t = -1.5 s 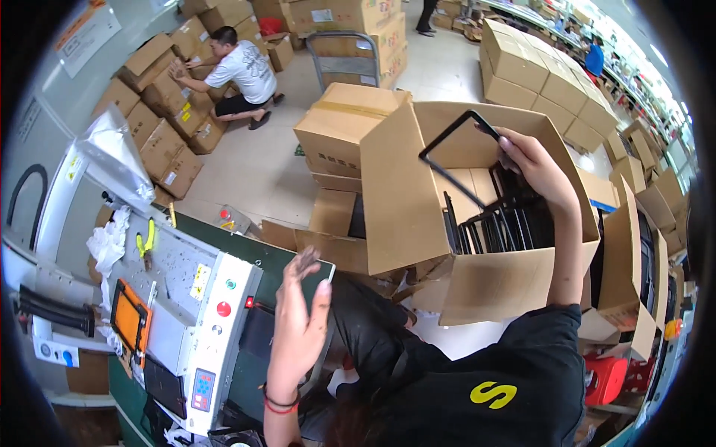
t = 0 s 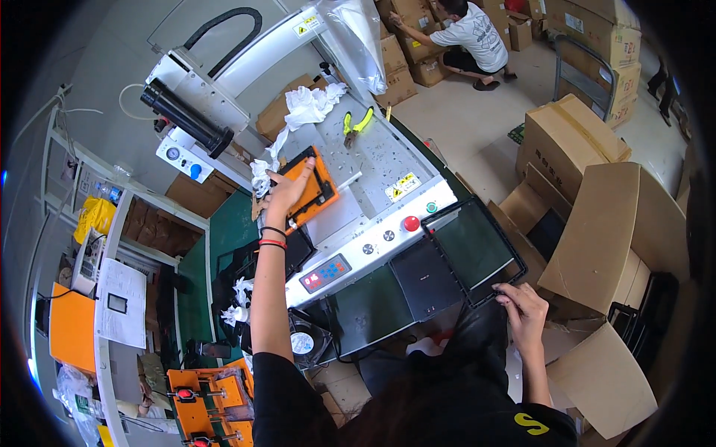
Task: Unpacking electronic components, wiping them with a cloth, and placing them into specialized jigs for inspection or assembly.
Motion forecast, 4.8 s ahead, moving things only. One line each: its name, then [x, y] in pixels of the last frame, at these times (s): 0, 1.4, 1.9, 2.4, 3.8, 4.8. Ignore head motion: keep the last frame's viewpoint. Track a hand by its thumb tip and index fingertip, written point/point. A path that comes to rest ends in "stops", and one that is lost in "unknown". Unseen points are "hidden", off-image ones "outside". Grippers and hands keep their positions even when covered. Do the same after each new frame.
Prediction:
black plastic bezel frame: [473, 251] [314, 197] [302, 184] stops
black plastic bezel frame: [304, 186] [241, 371] [262, 352] [320, 326] [314, 350] [327, 355]
black back panel with logo: [426, 278] [426, 278] [426, 278] [426, 278] [426, 278] [354, 345]
left hand: [319, 164]/[265, 174] [241, 407]/[223, 346] [259, 390]/[246, 326] [343, 335]/[301, 312] [273, 353]/[308, 301] [336, 340]/[353, 306]
right hand: [496, 300]/[498, 286] [331, 231]/[324, 212] [446, 228]/[442, 204] [369, 374]/[363, 292] [416, 331]/[412, 297] [387, 369]/[371, 368]

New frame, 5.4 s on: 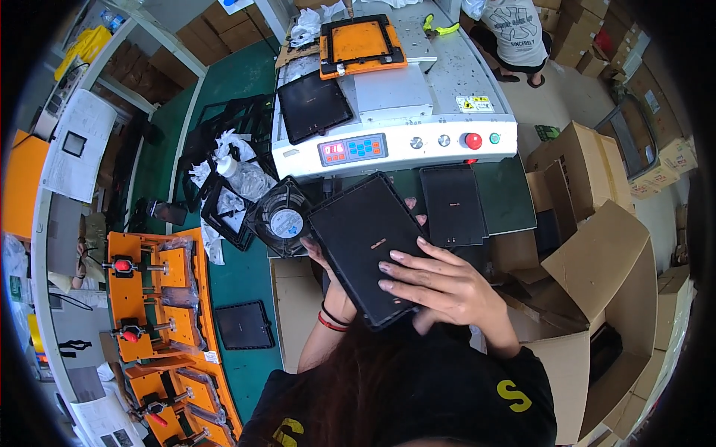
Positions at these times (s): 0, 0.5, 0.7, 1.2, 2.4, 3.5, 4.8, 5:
black plastic bezel frame: [370, 250] [358, 244] [345, 245] [216, 327] [216, 323] [193, 328] [197, 337] [193, 334]
black back panel with logo: [373, 248] [362, 241] [351, 241] [230, 317] [222, 319] [194, 327] [197, 337] [194, 334]
left hand: [301, 235]/[383, 193] [289, 224]/[373, 180] [280, 224]/[358, 183] [196, 345]/[216, 271] [81, 302]/[82, 308] [205, 366]/[205, 363] [163, 355]/[167, 345] [163, 351]/[163, 344]
right hand: [413, 320]/[389, 282] [392, 321]/[372, 268] [380, 316]/[358, 266] [311, 320]/[289, 307] [263, 314]/[250, 306] [205, 327]/[197, 323] [196, 328]/[197, 327] [196, 329]/[198, 328]

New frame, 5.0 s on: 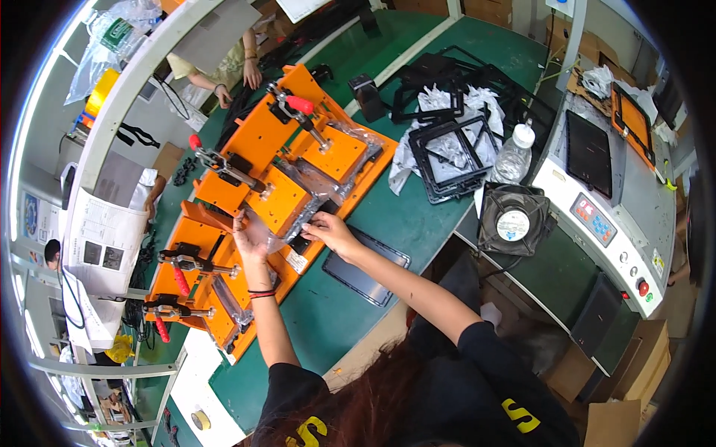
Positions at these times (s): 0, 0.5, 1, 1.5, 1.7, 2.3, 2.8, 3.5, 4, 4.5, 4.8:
black tablet back cover: [366, 266] [366, 266] [371, 249] [405, 234] [391, 234] [364, 266] [369, 266] [367, 261] [369, 263] [367, 264] [374, 259]
red-handled toggle clamp press: [227, 167] [227, 167] [227, 167] [254, 177] [248, 178] stops
left hand: [246, 210]/[253, 205] [243, 205]/[251, 199] [195, 168]/[181, 172] [241, 191]/[266, 148] [297, 215]/[322, 194] [295, 232]/[328, 226] [342, 241]/[344, 224] [343, 294]/[330, 280] [340, 285]/[332, 270] [344, 278]/[335, 268] [346, 275]/[332, 267]
right hand: [308, 222]/[308, 223] [320, 232]/[323, 234] [399, 285]/[393, 279] [426, 285]/[422, 274] [424, 290]/[421, 279] [417, 291]/[406, 276] [415, 290]/[407, 274] [398, 242]/[400, 219] [402, 253]/[404, 231] [397, 256]/[400, 231] [398, 257]/[402, 230]

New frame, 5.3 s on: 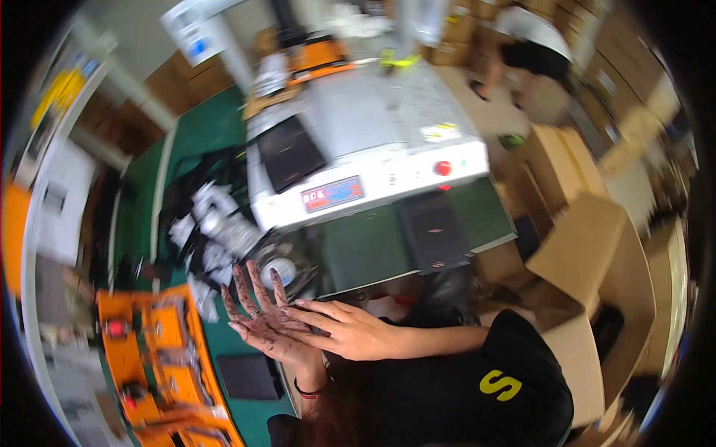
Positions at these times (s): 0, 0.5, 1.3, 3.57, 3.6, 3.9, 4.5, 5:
black plastic bezel frame: hidden hidden [558, 300] [366, 293] [348, 298] [297, 353] [325, 332] [315, 367]
left hand: [231, 324]/[227, 287] [373, 229]/[373, 211] [361, 236]/[348, 223] [347, 334]/[320, 259] [317, 350]/[296, 269] [267, 386]/[247, 326] outside outside
right hand: [324, 345]/[295, 333] [603, 290]/[606, 289] [573, 280]/[570, 288] [454, 291]/[441, 290] [420, 313]/[406, 308] [365, 374]/[351, 364] [376, 346]/[366, 342] [357, 374]/[347, 375]

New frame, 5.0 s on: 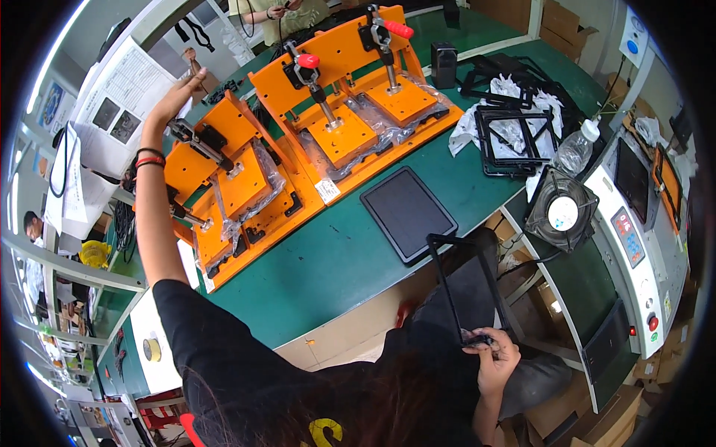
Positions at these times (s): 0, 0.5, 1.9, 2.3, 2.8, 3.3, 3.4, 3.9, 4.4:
black plastic bezel frame: [668, 186] [668, 186] [648, 184] [658, 186] [625, 116] [546, 180] [543, 197] [566, 250] [562, 334]
black plastic bezel frame: [470, 291] [496, 312] [613, 376] [618, 380] hidden [686, 224] stops
left hand: [197, 70]/[198, 80] [366, 415]/[360, 422] [671, 160]/[646, 140] [665, 152]/[666, 169] [585, 87]/[592, 65] [504, 172]/[522, 144] [508, 186]/[525, 161] [550, 232]/[566, 220] [560, 305]/[568, 344]
right hand: [479, 340]/[477, 330] [493, 356]/[492, 345] [559, 408]/[572, 401] [567, 409]/[576, 402] [665, 240]/[671, 232] [673, 263]/[684, 251] unknown

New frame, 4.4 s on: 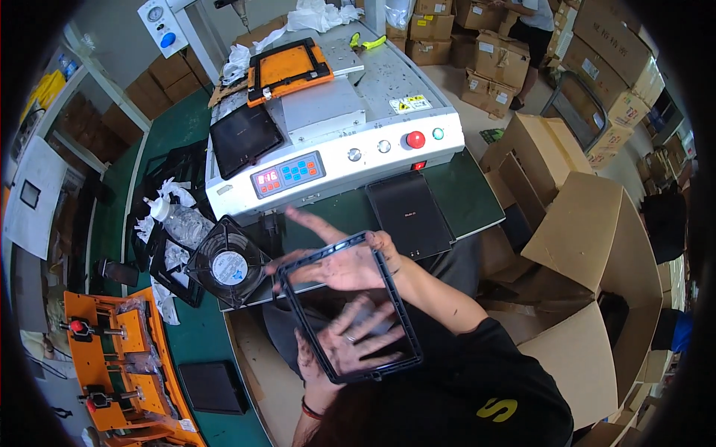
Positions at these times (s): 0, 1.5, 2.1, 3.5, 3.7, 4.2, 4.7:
black plastic bezel frame: [347, 307] [303, 310] [288, 317] [226, 435] [242, 418] [216, 433] [206, 435]
black back panel with logo: [409, 215] [327, 295] [322, 299] [272, 387] [280, 372] [252, 385] [239, 407]
left hand: [295, 325]/[366, 295] [304, 317]/[325, 286] [282, 313]/[328, 265] [251, 410]/[269, 356] [259, 393]/[274, 345] [232, 429]/[222, 398] [238, 439]/[221, 423]
right hand: [374, 234]/[285, 212] [356, 334]/[340, 328] [351, 346]/[324, 331] [296, 422]/[262, 411] [299, 397]/[274, 358] [280, 407]/[266, 366] [264, 421]/[241, 389]

